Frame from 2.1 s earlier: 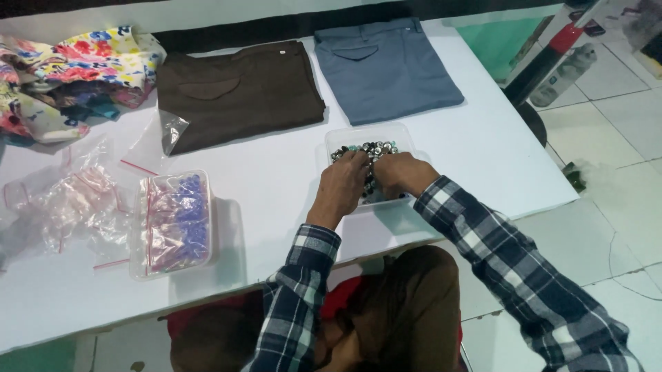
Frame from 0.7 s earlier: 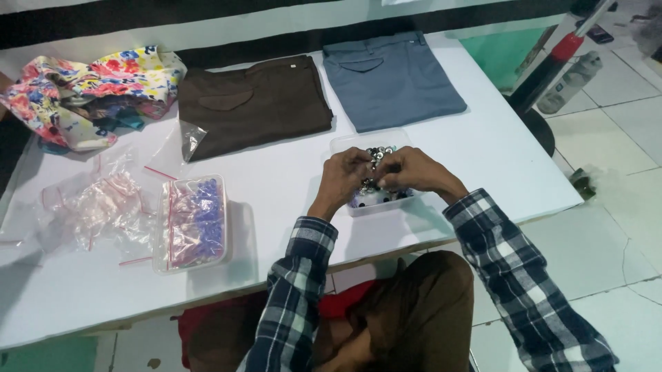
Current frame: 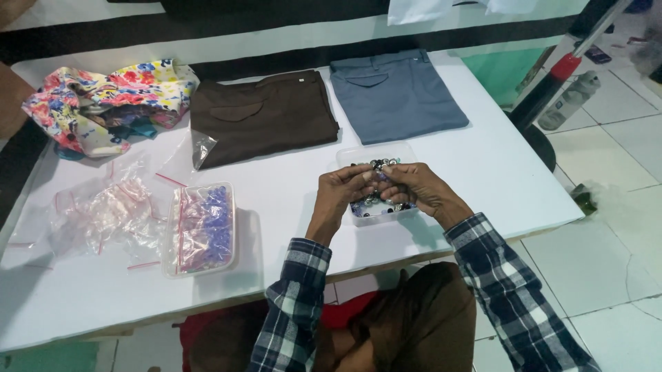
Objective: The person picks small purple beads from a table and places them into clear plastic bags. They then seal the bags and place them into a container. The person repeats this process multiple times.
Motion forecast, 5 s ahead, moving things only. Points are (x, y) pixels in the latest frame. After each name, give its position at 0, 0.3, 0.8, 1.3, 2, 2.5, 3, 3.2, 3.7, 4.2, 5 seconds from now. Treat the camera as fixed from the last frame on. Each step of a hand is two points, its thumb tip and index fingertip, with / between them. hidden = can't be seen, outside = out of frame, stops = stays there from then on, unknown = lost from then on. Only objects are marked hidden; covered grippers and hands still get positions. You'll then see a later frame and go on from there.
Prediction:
small purple buttons: (380, 176) (357, 177) (289, 214) (295, 212) stops
left hand: (372, 175)/(371, 166) (360, 182)/(355, 168) (290, 218)/(292, 208) (292, 220)/(292, 206) (358, 196)/(364, 198) (360, 193)/(363, 198) (364, 187)/(372, 187) (366, 191)/(375, 192) (374, 195)/(378, 195) (372, 192)/(381, 192) (373, 194)/(382, 188)
right hand: (382, 169)/(376, 176) (359, 174)/(357, 172) (296, 214)/(293, 208) (297, 220)/(296, 205) (399, 193)/(390, 192) (394, 191)/(390, 190) (399, 195)/(390, 193) (396, 193)/(389, 191) (397, 177)/(390, 175) (399, 197)/(395, 197) (396, 204)/(390, 204)

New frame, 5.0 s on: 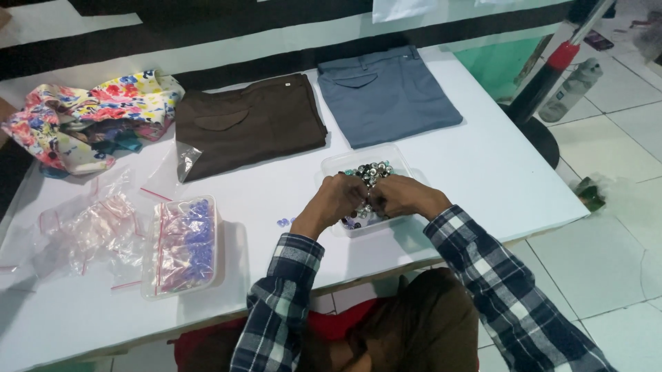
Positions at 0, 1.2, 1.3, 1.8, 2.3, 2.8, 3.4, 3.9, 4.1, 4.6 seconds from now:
small purple buttons: hidden (371, 188) (370, 188) (364, 187) (283, 218) (284, 232) (285, 227) stops
left hand: (359, 204)/(369, 197) (366, 202)/(371, 189) (366, 200)/(371, 186) (367, 198)/(367, 185) (288, 223)/(281, 214) (285, 241)/(278, 230) (283, 233)/(277, 218) (281, 232)/(279, 220) (283, 231)/(280, 219) (288, 234)/(273, 212)
right hand: (385, 212)/(379, 212) (375, 189)/(372, 180) (375, 192)/(370, 180) (370, 189)/(364, 174) (292, 219)/(285, 208) (291, 233)/(289, 227) (293, 228)/(294, 214) (292, 229)/(293, 214) (291, 228)/(292, 213) (294, 236)/(290, 210)

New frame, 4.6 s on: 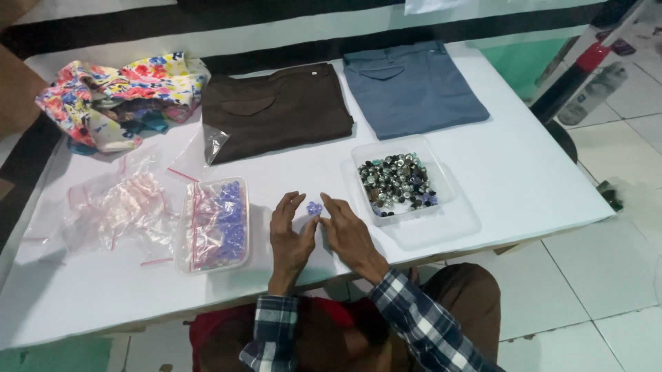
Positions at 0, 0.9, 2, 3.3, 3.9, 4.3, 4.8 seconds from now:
small purple buttons: hidden hidden hidden hidden hidden (405, 168) (324, 216)
left hand: (318, 218)/(305, 195) (397, 197)/(396, 196) (403, 205)/(402, 202) (393, 175)/(400, 168) (392, 178)/(396, 170) (399, 175)/(400, 167) (323, 220)/(316, 214)
right hand: (323, 220)/(321, 194) (415, 190)/(408, 191) (413, 188)/(412, 189) (416, 167)/(410, 171) (417, 174)/(410, 172) (411, 169)/(403, 164) (333, 220)/(327, 212)

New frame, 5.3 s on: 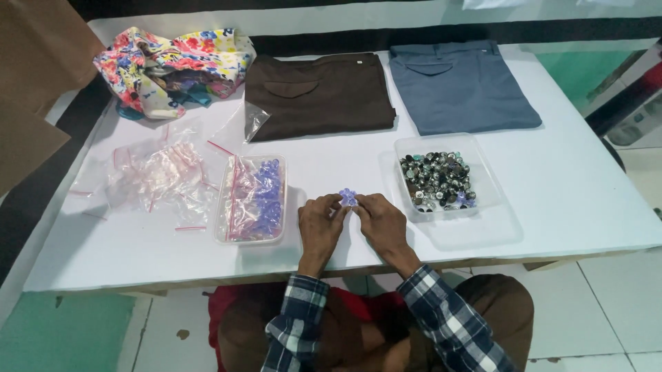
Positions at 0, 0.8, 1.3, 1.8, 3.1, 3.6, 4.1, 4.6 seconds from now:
left hand: (347, 209)/(341, 200) (390, 193)/(393, 185) (423, 196)/(431, 193) (414, 193)/(423, 194) (433, 206)/(431, 202) (429, 196)/(428, 195) (438, 190)/(445, 187) (435, 182)/(440, 177)
right hand: (354, 206)/(357, 197) (411, 191)/(409, 187) (454, 167)/(447, 166) (446, 160)/(437, 156) (463, 201)/(456, 196) (465, 191)/(454, 191) (455, 190)/(445, 191) (451, 203)/(444, 195)

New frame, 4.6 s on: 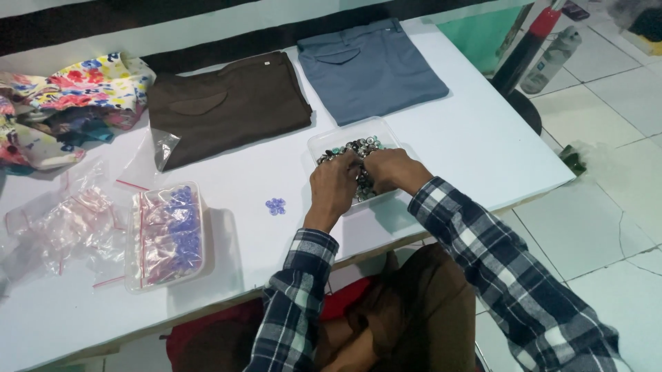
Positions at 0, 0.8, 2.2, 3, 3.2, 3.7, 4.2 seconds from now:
small purple button: hidden (357, 161) (269, 218) stops
small purple button: hidden (363, 160) (286, 214) stops
left hand: (354, 171)/(359, 165) (358, 169)/(359, 155) (276, 225)/(269, 213) (352, 180)/(358, 174) (348, 184)/(348, 186) (349, 179)/(349, 182) (352, 174)/(357, 166)
right hand: (380, 186)/(374, 179) (367, 165)/(359, 151) (292, 218)/(284, 210) (388, 171)/(382, 168) (383, 172)/(378, 165) (386, 170)/(378, 172) (386, 182)/(377, 181)

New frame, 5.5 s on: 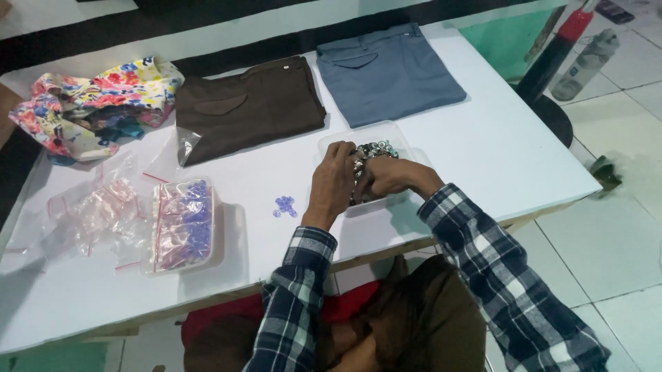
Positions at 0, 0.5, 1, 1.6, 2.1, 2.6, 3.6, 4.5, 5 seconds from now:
left hand: (352, 159)/(356, 148) (360, 171)/(363, 163) (359, 186)/(361, 184) (359, 187)/(361, 183) (359, 186)/(367, 179) (368, 176)/(372, 164) (376, 174)/(374, 163) (364, 177)/(370, 169) (371, 174)/(375, 157)
right hand: (372, 200)/(360, 200) (379, 165)/(372, 171) (394, 181)/(390, 177) (379, 178)/(373, 177) (396, 177)/(394, 176) (379, 171)/(375, 170) (376, 160)/(375, 169) (392, 178)/(391, 173) (386, 163)/(375, 169)

